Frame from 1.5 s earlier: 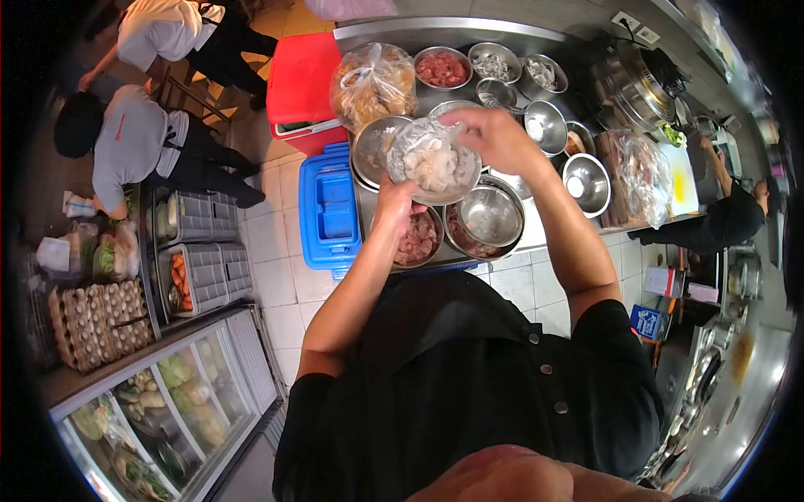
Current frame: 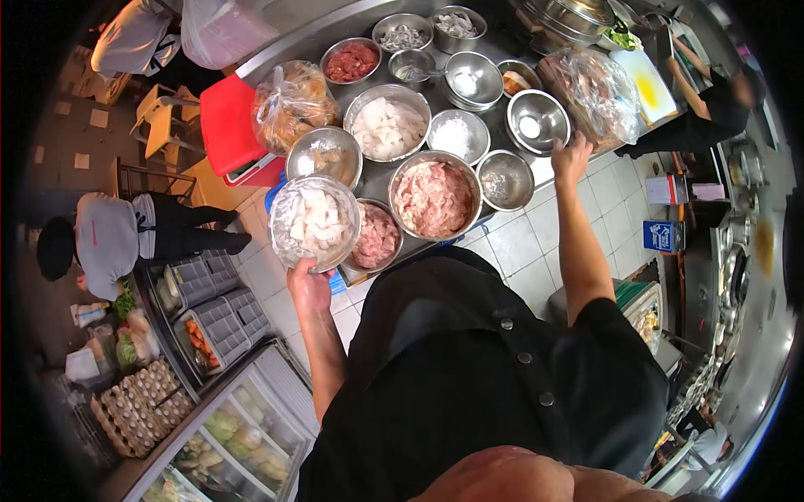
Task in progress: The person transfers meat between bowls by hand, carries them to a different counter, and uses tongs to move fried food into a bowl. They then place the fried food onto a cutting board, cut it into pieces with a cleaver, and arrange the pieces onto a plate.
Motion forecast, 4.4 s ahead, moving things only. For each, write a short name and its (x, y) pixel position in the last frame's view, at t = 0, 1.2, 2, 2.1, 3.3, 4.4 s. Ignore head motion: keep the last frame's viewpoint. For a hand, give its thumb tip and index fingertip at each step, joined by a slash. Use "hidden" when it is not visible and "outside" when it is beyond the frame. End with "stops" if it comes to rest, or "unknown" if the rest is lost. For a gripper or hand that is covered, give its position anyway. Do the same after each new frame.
steel bowl of flour-coated meat: (314, 223) (353, 201) hidden hidden (296, 215) (330, 206)
round steel bowl with bright rim: (538, 122) (456, 115) (339, 207) (338, 209) (346, 190) (383, 178)
handful of raw pink meat: hidden hidden (421, 197) (421, 197) (434, 141) (374, 184)
left hand: (310, 253)/(308, 236) (329, 217)/(327, 207) (305, 237)/(315, 228) (303, 239)/(313, 231) (307, 219)/(308, 207) (344, 199)/(349, 190)
right hand: (560, 137)/(578, 128) (503, 124)/(499, 111) (408, 202)/(407, 196) (413, 198)/(408, 190) (444, 128)/(422, 107) (378, 139)/(371, 132)

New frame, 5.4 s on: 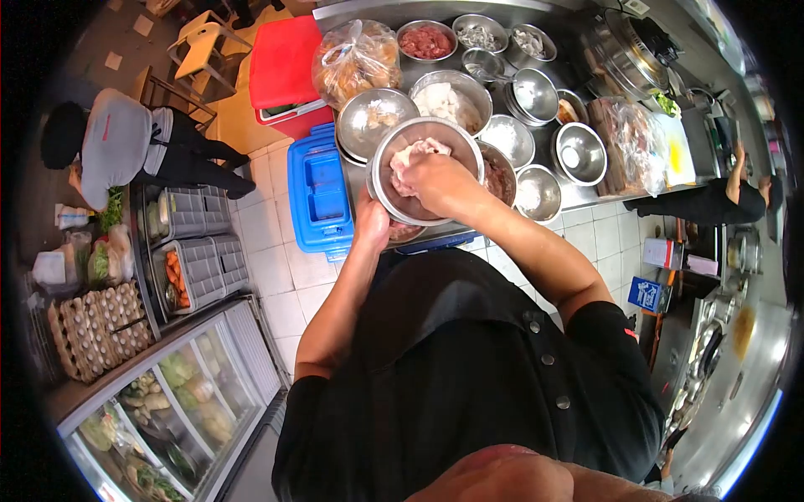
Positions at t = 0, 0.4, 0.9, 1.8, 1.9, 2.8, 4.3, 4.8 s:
steel bowl of flour-coated meat: hidden hidden hidden (386, 145) (407, 137) (490, 446) outside outside
round steel bowl with bright rim: (427, 171) (396, 173) (383, 176) (441, 174) (462, 186) (429, 486) outside outside
handful of raw pink meat: (415, 163) (396, 172) (382, 176) (438, 171) (460, 184) (431, 481) outside outside
left hand: (387, 178)/(389, 162) (366, 191)/(367, 178) (354, 195)/(351, 182) (402, 174)/(402, 155) (410, 175)/(407, 146) (483, 443)/(489, 438) outside outside
right hand: (417, 178)/(408, 174) (481, 162)/(482, 163) (490, 155)/(492, 153) (491, 177)/(503, 178) (513, 206)/(518, 208) (415, 494)/(414, 497) outside outside

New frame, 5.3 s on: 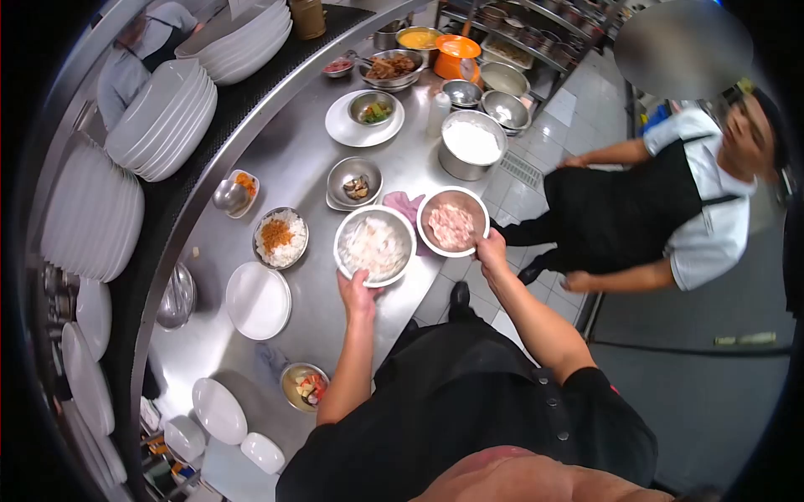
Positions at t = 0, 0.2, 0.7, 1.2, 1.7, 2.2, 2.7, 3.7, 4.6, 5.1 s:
steel bowl of flour-coated meat: (374, 246) (351, 266) stops
round steel bowl with bright rim: (454, 222) (426, 185) (418, 176) stops
handful of raw pink meat: (451, 226) (424, 189) (417, 181) stops
perforated steel colander: (391, 68) (391, 68) (391, 68) (395, 67) (394, 59) (364, 167) (341, 433) (266, 437) stops
metal tongs: (363, 59) (363, 59) (363, 59) (373, 59) (382, 53) (337, 147) (308, 450) (222, 447) (214, 482) (214, 482)
large fried pork slab: hidden hidden (404, 46) (389, 65) (373, 98) (344, 174) (337, 456) (261, 445) (243, 457) (235, 485)
smaller fried pork slab: hidden hidden hidden hidden hidden (377, 174) (352, 414) (280, 427) (255, 437) (236, 478)
batch of small fried meat pieces: (393, 67) (393, 67) (393, 67) (402, 66) (404, 57) (381, 141) (333, 425) (252, 442) (249, 484) (249, 484)
left hand: (365, 267)/(352, 252) (348, 284)/(333, 279) (370, 176)/(344, 179) (394, 74)/(392, 84) (390, 73)/(389, 73) (370, 205)/(349, 213) (370, 461)/(354, 461) (276, 466)/(275, 466) (243, 471)/(224, 459) (238, 495)/(217, 487)
right hand: (472, 234)/(474, 228) (446, 193)/(448, 191) (455, 124)/(455, 127) (514, 80)/(514, 78) (498, 93)/(496, 91) (462, 79)/(461, 77) (419, 247)/(418, 245) (221, 324)/(218, 311) (247, 451)/(244, 442) (237, 487)/(232, 479)

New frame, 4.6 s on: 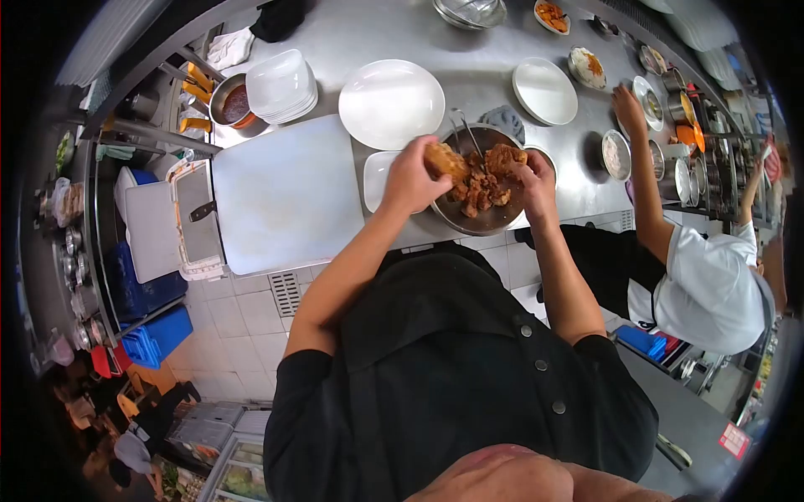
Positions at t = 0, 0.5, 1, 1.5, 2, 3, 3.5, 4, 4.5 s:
perforated steel colander: (479, 179) (479, 179) (479, 179) (485, 180) (481, 182) (585, 158) (586, 154) (642, 134) (671, 101)
metal tongs: (467, 139) (467, 139) (494, 174) (515, 203) (580, 212) (695, 164) (700, 138) (683, 128) (702, 130)
large fried pork slab: (446, 162) (282, 194) (275, 198) stops
smaller fried pork slab: (505, 159) (298, 186) stops
batch of small fried meat pieces: (482, 191) (482, 191) (482, 191) (503, 186) (514, 195) (617, 169) (611, 156) (662, 139) (694, 113)
left hand: (446, 175)/(435, 139) (289, 206)/(275, 171) (400, 198)/(389, 173) (446, 191)/(434, 187) (455, 204)/(441, 193) (560, 169)/(547, 153) (560, 165)/(552, 159) (625, 143)/(616, 133) (661, 100)/(655, 94)
right hand: (513, 161)/(509, 152) (310, 194)/(313, 179) (440, 125)/(443, 121) (521, 219)/(521, 188) (579, 230)/(573, 220) (683, 171)/(681, 174) (691, 145)/(692, 146) (675, 135)/(677, 135) (694, 139)/(696, 136)

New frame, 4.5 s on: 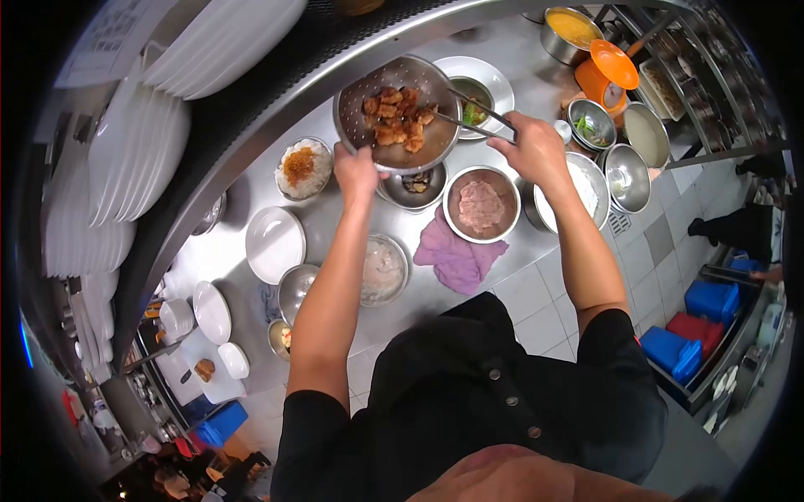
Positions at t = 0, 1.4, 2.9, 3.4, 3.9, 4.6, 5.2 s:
perforated steel colander: (397, 114) (393, 87) (386, 97) (378, 102) (379, 107) (258, 274) (237, 368)
metal tongs: (475, 117) (483, 104) (496, 91) (488, 89) (430, 126) (445, 144) (294, 288)
batch of small fried meat pieces: (398, 119) (409, 88) (405, 88) (400, 92) (403, 104) (307, 246) (263, 349)
left hand: (366, 143)/(357, 139) (363, 109)/(355, 111) (359, 117)/(351, 118) (353, 124)/(347, 126) (357, 133)/(349, 134) (269, 314)/(259, 305) (254, 394)/(248, 388)
right hand: (494, 139)/(508, 122) (502, 116)/(513, 104) (509, 108)/(518, 101) (498, 109)/(510, 99) (448, 141)/(453, 125) (450, 170)/(451, 182) (291, 333)/(299, 326)

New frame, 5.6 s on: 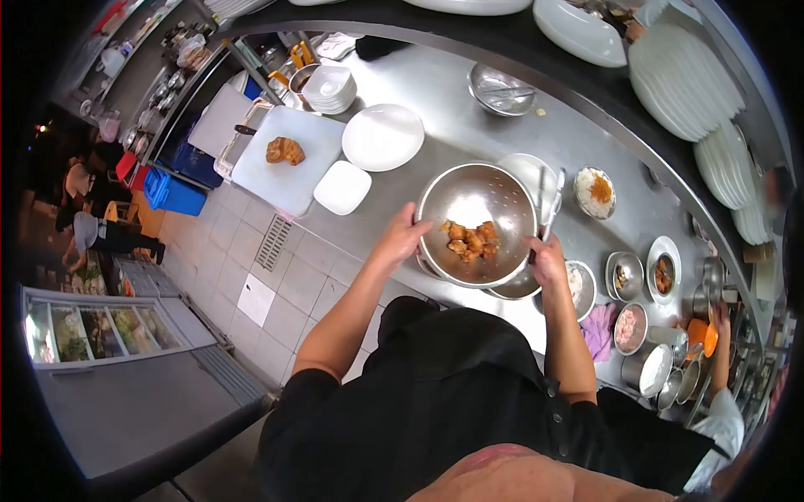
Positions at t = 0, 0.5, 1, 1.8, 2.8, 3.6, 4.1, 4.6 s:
perforated steel colander: (476, 226) (322, 68) (312, 53) (537, 262) (671, 236) (705, 283) stops
metal tongs: (549, 203) (579, 261) (585, 290) (537, 279) (659, 235) (701, 282) stops
batch of small fried meat pieces: (471, 240) (337, 96) (335, 82) stops
left hand: (427, 219)/(424, 213) (304, 95)/(299, 95) (289, 72)/(284, 71) (491, 241)/(487, 229) (622, 209)/(620, 203) (661, 234)/(660, 230) (587, 136)/(588, 127) (561, 127)/(561, 125)
right hand: (526, 227)/(525, 225) (547, 270)/(548, 277) (558, 288)/(558, 296) (594, 310)/(602, 305) (674, 306)/(673, 302) (684, 292)/(682, 285) (666, 326)/(667, 322) (675, 360)/(674, 359)

